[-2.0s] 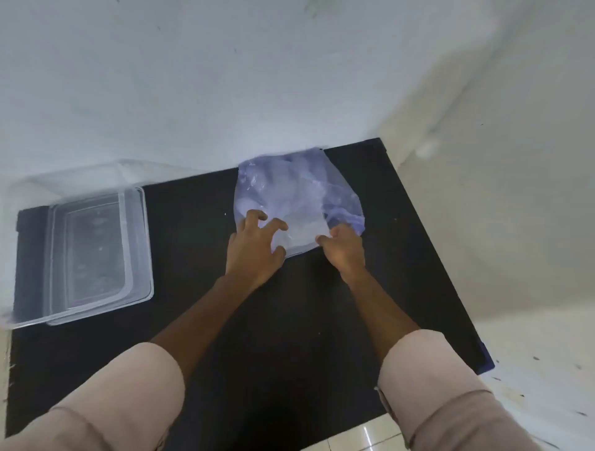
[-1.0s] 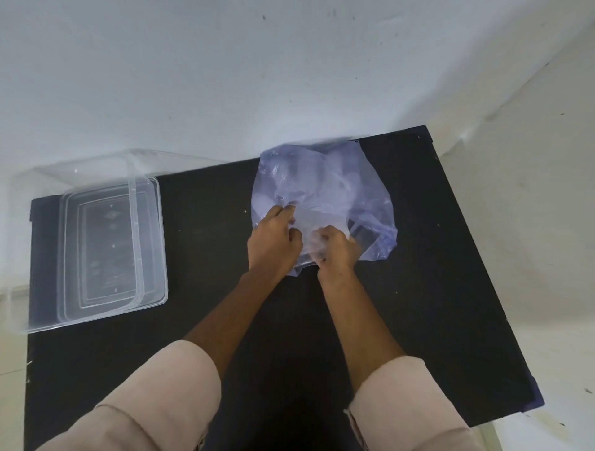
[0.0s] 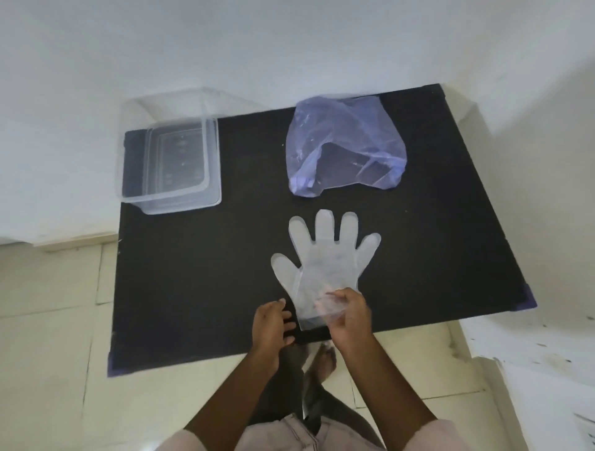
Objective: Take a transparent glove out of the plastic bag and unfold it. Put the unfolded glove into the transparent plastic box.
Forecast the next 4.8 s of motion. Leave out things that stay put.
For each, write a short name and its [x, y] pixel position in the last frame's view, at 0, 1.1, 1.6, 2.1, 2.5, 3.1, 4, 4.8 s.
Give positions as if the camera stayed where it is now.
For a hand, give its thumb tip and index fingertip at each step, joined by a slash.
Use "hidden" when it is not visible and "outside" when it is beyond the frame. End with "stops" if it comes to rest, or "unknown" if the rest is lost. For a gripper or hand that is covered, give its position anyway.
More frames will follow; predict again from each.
transparent plastic glove: [325, 270] [276, 275] [275, 275] [275, 273] [274, 273] [274, 269] [272, 270] [266, 271]
transparent plastic glove: [325, 272] [282, 276] [282, 276] [283, 274] [282, 274] [283, 270] [280, 271] [269, 291]
left hand: [284, 303]/[286, 305] [238, 310]/[245, 314] [237, 299]/[244, 298] [242, 321]/[247, 321] [245, 309]/[249, 311] [243, 303]/[254, 304] [247, 299]/[253, 307] [233, 301]/[241, 305]
right hand: [329, 292]/[332, 286] [269, 323]/[272, 303] [252, 325]/[272, 298] [265, 316]/[273, 297] [267, 316]/[274, 296] [256, 301]/[271, 294] [257, 294]/[260, 300] [268, 284]/[269, 292]

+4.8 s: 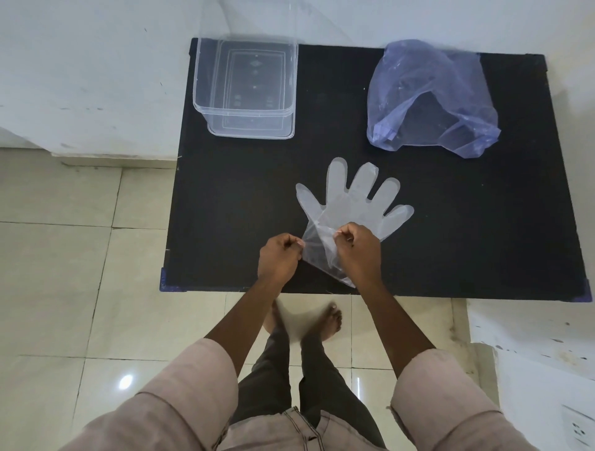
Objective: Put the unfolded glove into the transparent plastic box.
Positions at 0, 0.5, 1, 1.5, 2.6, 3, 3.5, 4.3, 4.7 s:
transparent plastic glove: [351, 214] [353, 215] [347, 215] [365, 208] [457, 148] [476, 137] [505, 140] [405, 124] [387, 142]
transparent plastic glove: [335, 237] [336, 242] [336, 242] [340, 237] [349, 239] [364, 258] [364, 258] [368, 259] [365, 251]
left hand: [297, 241]/[304, 246] [317, 276]/[317, 245] [319, 275]/[324, 241] [319, 270]/[324, 244] [338, 254]/[339, 232] [441, 118]/[456, 41] [518, 78]/[520, 64] [396, 93]/[395, 84] [398, 95]/[392, 88]
right hand: [338, 230]/[338, 238] [340, 227]/[339, 235] [347, 223]/[345, 227] [391, 174]/[387, 178] [470, 80]/[464, 96] [457, 58]/[458, 60] [546, 27]/[533, 30] [341, 259]/[353, 235] [338, 247]/[346, 224]

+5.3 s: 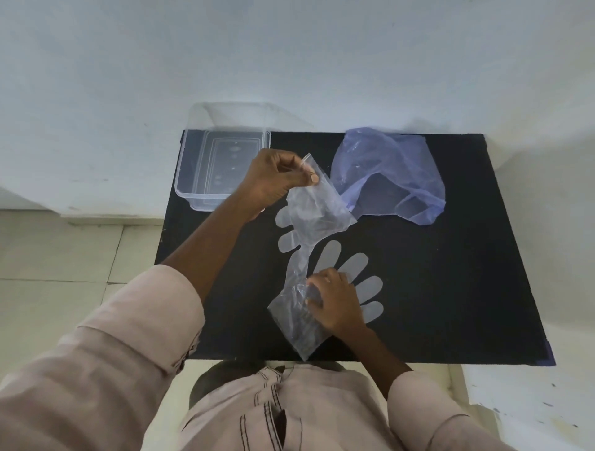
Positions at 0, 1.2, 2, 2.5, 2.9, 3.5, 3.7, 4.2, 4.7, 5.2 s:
transparent plastic glove: [314, 210] [302, 198] [254, 178] [239, 139] [210, 74] [217, 115] [225, 132] [229, 161] [229, 168] [226, 168]
left hand: [318, 178]/[314, 176] [263, 165]/[270, 149] [225, 186]/[228, 189] [198, 98]/[200, 99] [164, 24]/[170, 25] [196, 127]/[197, 133] [205, 148]/[208, 150] [206, 186]/[211, 179] [199, 196]/[205, 190] [214, 144]/[220, 139]
right hand: [306, 296]/[309, 280] [318, 154]/[319, 157] [267, 193]/[266, 198] [252, 88]/[245, 86] [222, 19]/[215, 14] [227, 128]/[229, 133] [230, 144]/[231, 147] [242, 178]/[234, 174] [247, 188]/[238, 186] [229, 147]/[229, 138]

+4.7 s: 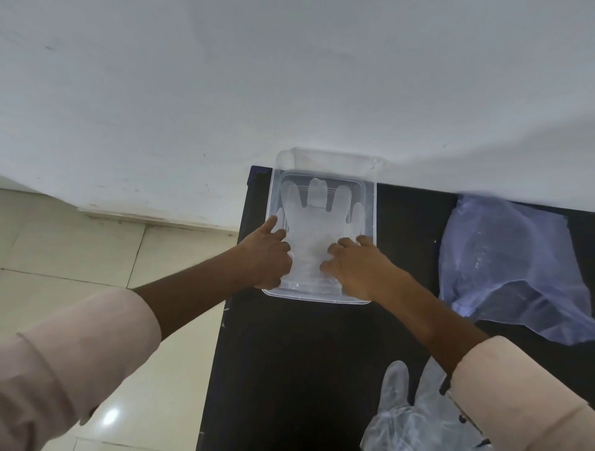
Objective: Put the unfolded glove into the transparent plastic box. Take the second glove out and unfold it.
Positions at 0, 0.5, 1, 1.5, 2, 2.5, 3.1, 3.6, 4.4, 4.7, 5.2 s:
transparent plastic glove: [416, 426] [416, 426] [416, 426] [416, 426] [414, 416] [420, 408] [388, 410] [362, 407] [359, 403] [358, 400] [363, 398]
left hand: [279, 280]/[282, 264] [322, 234]/[328, 222] [412, 293]/[418, 290] outside outside outside/[380, 429] [344, 425]/[340, 389] [350, 441]/[348, 390] [340, 428]/[327, 372] [343, 433]/[330, 375] outside/[338, 391]
right hand: [344, 278]/[328, 267] [346, 244]/[342, 226] [438, 295]/[431, 287] outside outside outside outside [397, 351]/[369, 352] [449, 387]/[415, 370] [463, 395]/[427, 377] outside/[427, 434]

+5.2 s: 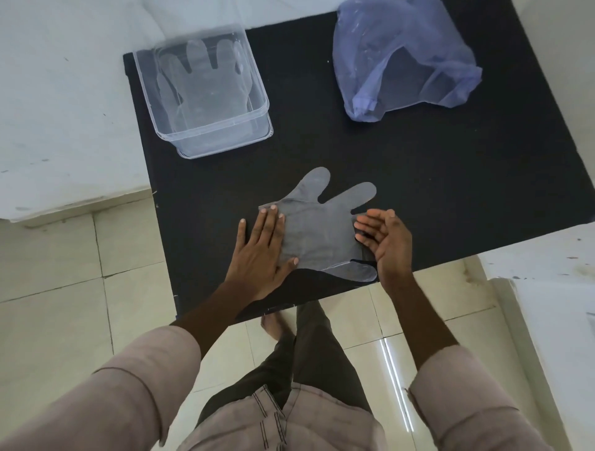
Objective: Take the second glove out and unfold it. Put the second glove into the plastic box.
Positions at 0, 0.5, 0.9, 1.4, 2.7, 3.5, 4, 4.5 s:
transparent plastic glove: [321, 232] [317, 234] [316, 235] [301, 250] [281, 257] [265, 212] [215, 50] outside
left hand: [299, 256]/[280, 215] [235, 212]/[244, 207] [227, 226]/[238, 220] [254, 257]/[254, 223] [252, 208]/[255, 198] [229, 122]/[237, 124] outside outside
right hand: [388, 213]/[365, 215] [287, 270]/[290, 257] [277, 269]/[282, 263] [298, 264]/[301, 262] [324, 224]/[319, 228] [314, 123]/[304, 130] outside outside

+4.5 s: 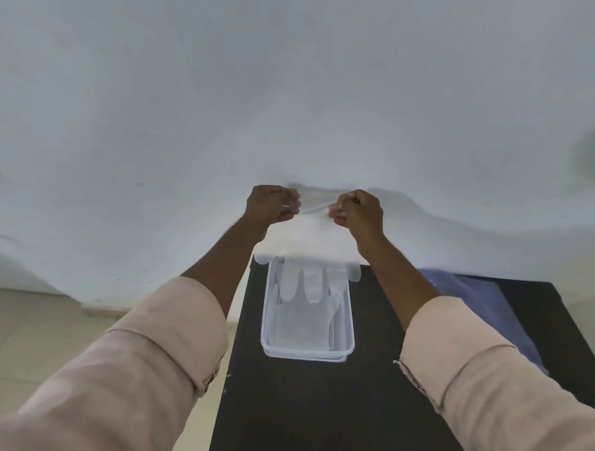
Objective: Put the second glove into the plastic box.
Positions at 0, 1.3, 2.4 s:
transparent plastic glove: [311, 237] [306, 292] [307, 305]
left hand: [294, 196]/[298, 197] [298, 318]/[295, 319] [285, 331]/[295, 316]
right hand: [346, 201]/[338, 203] [312, 307]/[314, 307] [334, 334]/[325, 323]

